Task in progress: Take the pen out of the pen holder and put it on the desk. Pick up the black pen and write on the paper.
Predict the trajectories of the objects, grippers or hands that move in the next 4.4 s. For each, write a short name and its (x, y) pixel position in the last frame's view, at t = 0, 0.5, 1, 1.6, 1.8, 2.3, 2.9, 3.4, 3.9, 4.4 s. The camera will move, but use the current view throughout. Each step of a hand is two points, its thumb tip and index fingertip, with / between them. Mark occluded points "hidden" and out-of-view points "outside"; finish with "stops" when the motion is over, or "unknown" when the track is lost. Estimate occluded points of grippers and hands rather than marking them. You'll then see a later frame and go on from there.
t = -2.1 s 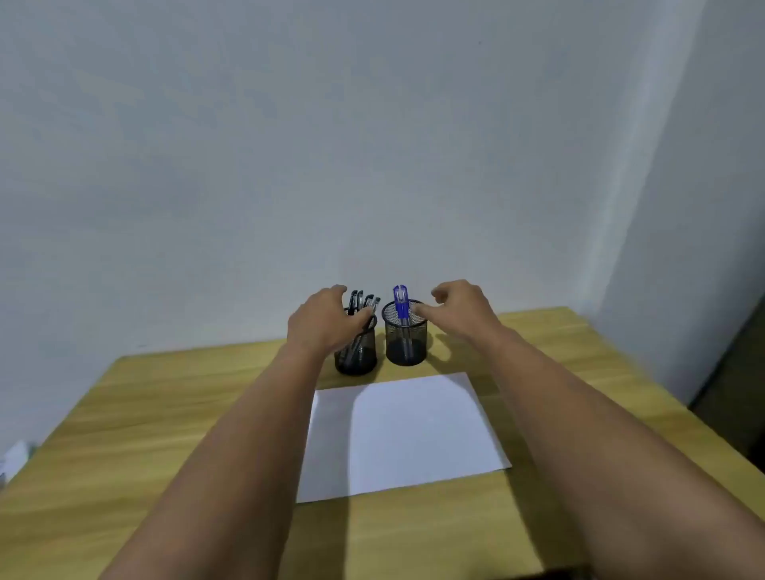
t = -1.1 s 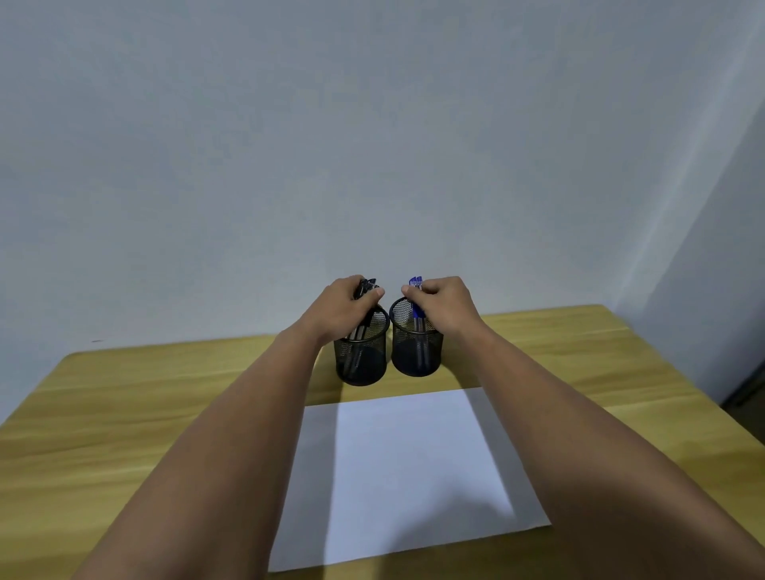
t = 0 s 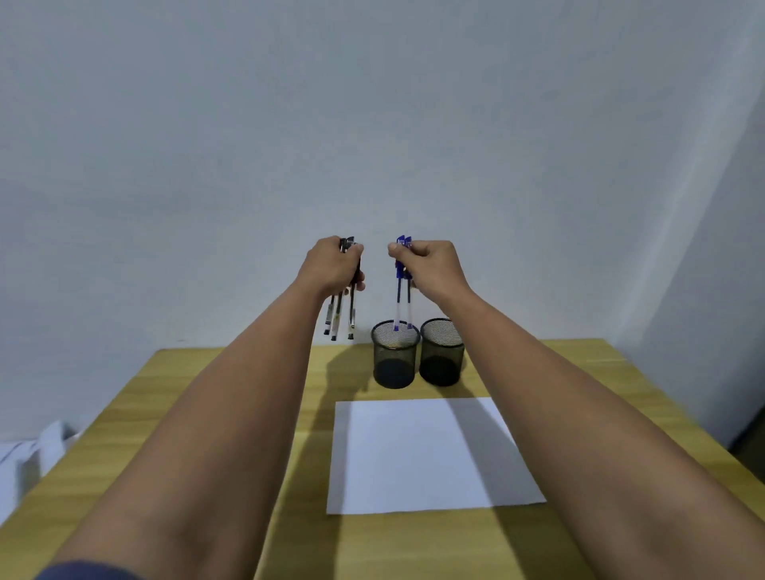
bunch of black pens: (343, 289) (256, 404) stops
pair of blue pens: (403, 282) (294, 391) (281, 407) (287, 412) stops
black pen: hidden hidden (291, 415) (291, 417) (291, 416) (352, 351) (406, 337) (435, 369) (422, 413) (437, 406)
left hand: (358, 244)/(357, 258) (278, 360)/(263, 375) (273, 375)/(251, 373) (266, 389)/(253, 389) (262, 383)/(251, 380) (322, 368)/(326, 366) (394, 356)/(385, 395) (339, 386)/(325, 389) (348, 397)/(343, 385) (375, 453)/(359, 408)
right hand: (391, 245)/(395, 265) (290, 366)/(307, 375) (286, 377)/(302, 372) (285, 401)/(296, 391) (273, 396)/(292, 391) (348, 351)/(348, 355) (411, 327)/(399, 338) (422, 354)/(412, 369) (413, 427)/(412, 417) (420, 416)/(421, 410)

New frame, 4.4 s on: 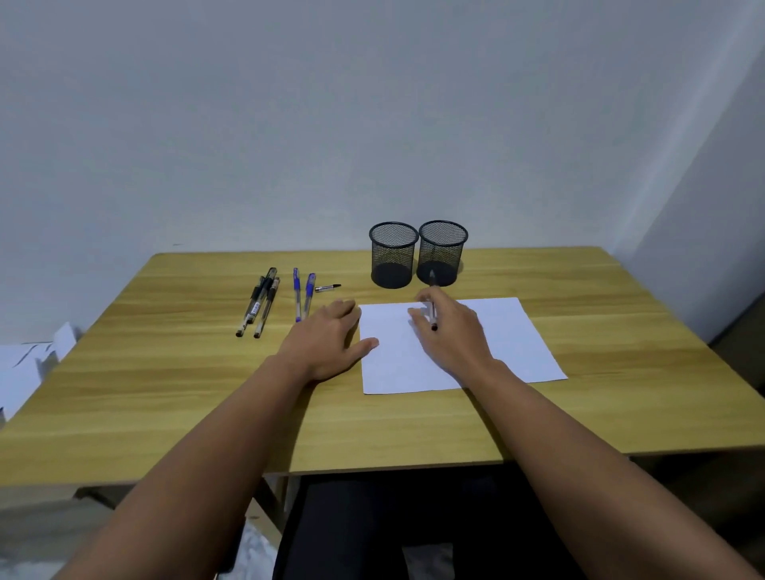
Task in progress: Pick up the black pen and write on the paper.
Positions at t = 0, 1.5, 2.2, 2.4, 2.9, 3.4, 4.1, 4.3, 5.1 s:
black pen: (433, 301) (388, 292) (386, 292) (385, 292) (383, 292) (385, 291) stops
right hand: (416, 308)/(417, 303) (359, 282)/(366, 300) (357, 283)/(363, 301) (354, 285)/(361, 302) (354, 285)/(360, 303) (358, 286)/(364, 305) (366, 288)/(376, 307) (368, 288)/(378, 306) (369, 282)/(383, 301)

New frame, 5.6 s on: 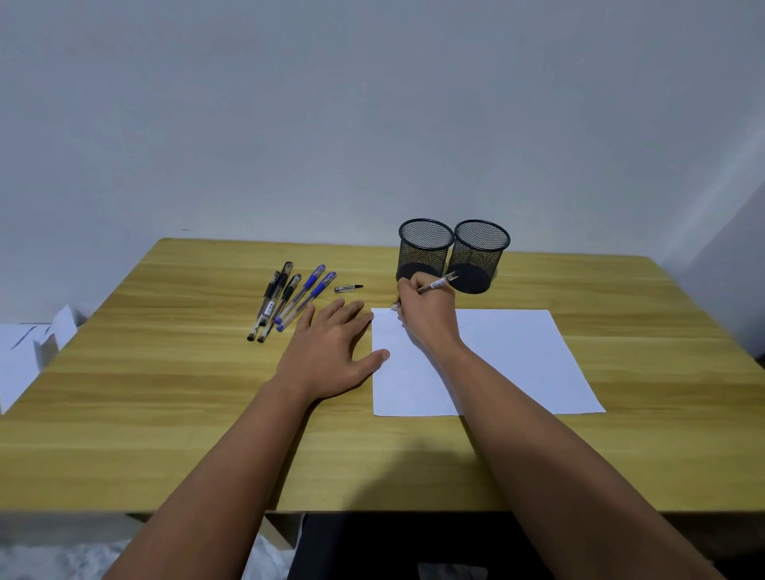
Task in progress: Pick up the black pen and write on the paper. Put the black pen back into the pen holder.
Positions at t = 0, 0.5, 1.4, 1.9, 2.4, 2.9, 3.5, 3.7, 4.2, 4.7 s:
black pen: (427, 288) (430, 258) (421, 276) (427, 284) (433, 303) (521, 310) outside outside hidden hidden
pen cap: (348, 288) (348, 288) (356, 277) (380, 287) (407, 293) (499, 274) outside outside hidden hidden
left hand: (385, 349)/(371, 308) (386, 348)/(369, 305) (347, 279)/(350, 276) (367, 292)/(372, 289) (398, 282)/(403, 291) (488, 264)/(489, 274) outside outside outside outside/(756, 390)
right hand: (405, 287)/(415, 303) (391, 245)/(405, 267) (420, 275)/(418, 277) (428, 279)/(425, 286) (442, 307)/(436, 307) (516, 315)/(518, 318) outside outside outside outside

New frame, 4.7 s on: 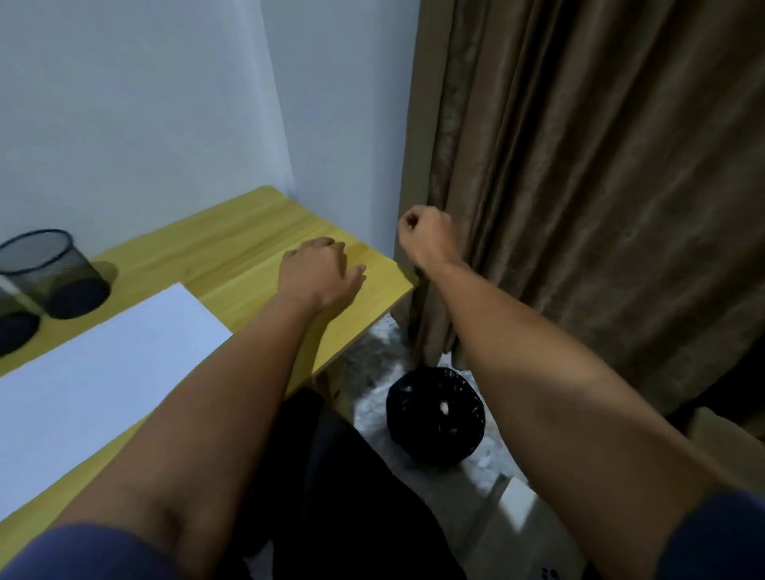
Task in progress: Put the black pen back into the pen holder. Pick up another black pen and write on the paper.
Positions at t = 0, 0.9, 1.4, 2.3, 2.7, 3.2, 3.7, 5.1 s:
black pen: hidden hidden outside outside outside outside (59, 225) (20, 347)
left hand: (363, 267)/(339, 258) outside outside outside outside outside outside outside
right hand: (406, 223)/(402, 231) outside outside outside outside outside (40, 226)/(32, 259) outside

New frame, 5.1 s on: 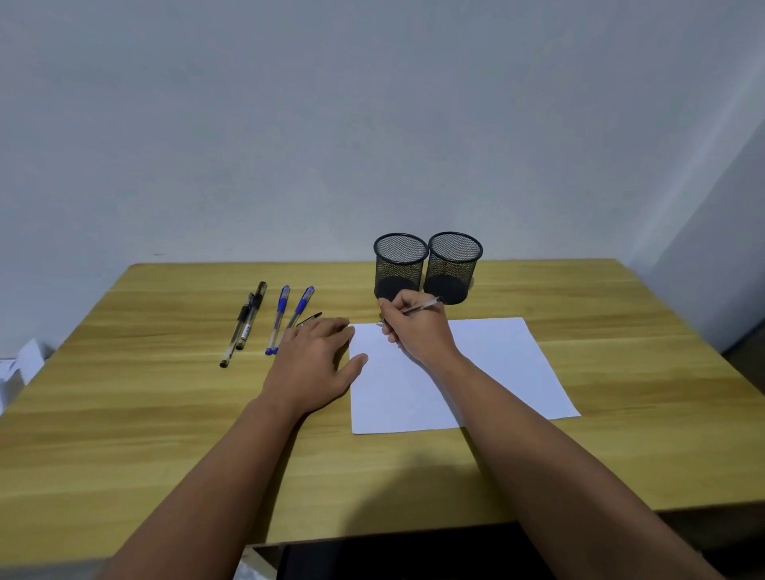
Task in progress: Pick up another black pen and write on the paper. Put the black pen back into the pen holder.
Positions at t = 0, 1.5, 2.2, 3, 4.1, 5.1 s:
black pen: (412, 310) (414, 306) (416, 305) (434, 298) (398, 288) (406, 297)
pen cap: (310, 318) (310, 318) (310, 318) (310, 318) (325, 300) (375, 293)
left hand: (362, 355)/(351, 332) (363, 356)/(352, 330) (362, 355)/(351, 330) (361, 355)/(351, 331) (319, 301)/(325, 298) (359, 289)/(369, 292)
right hand: (383, 301)/(390, 322) (392, 301)/(400, 323) (395, 304)/(405, 326) (410, 292)/(418, 308) (408, 289)/(401, 286) (427, 306)/(420, 303)

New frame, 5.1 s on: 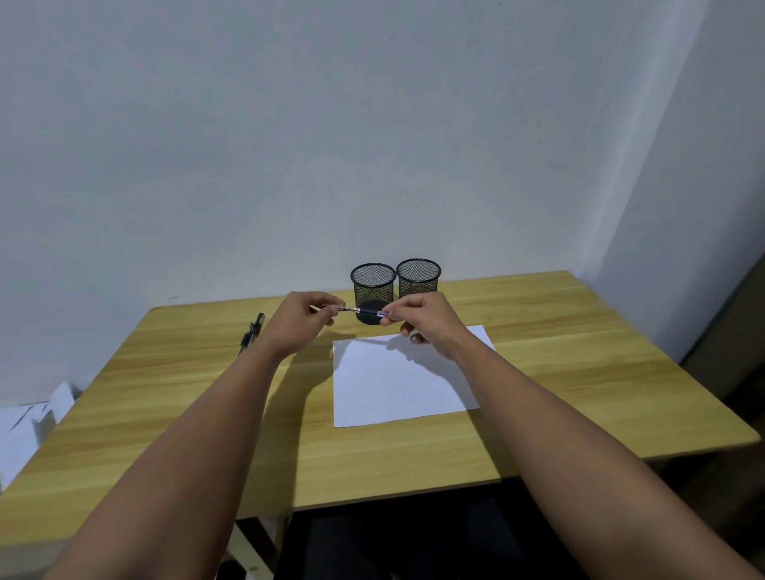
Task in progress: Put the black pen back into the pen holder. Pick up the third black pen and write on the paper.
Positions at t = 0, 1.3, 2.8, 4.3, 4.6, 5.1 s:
black pen: (378, 313) (381, 324) (354, 268) stops
black pen: hidden hidden hidden (338, 275) (374, 280) (423, 254)
pen cap: (348, 310) (361, 282) hidden hidden hidden hidden
left hand: (335, 308)/(343, 310) (362, 277)/(366, 289) (304, 284)/(296, 275) (319, 295)/(322, 290) (351, 296)/(347, 322) (319, 334)/(309, 337)
right hand: (391, 317)/(385, 315) (369, 307)/(366, 321) (326, 243)/(323, 249) (337, 266)/(335, 275) (373, 274)/(365, 286) (405, 247)/(412, 259)

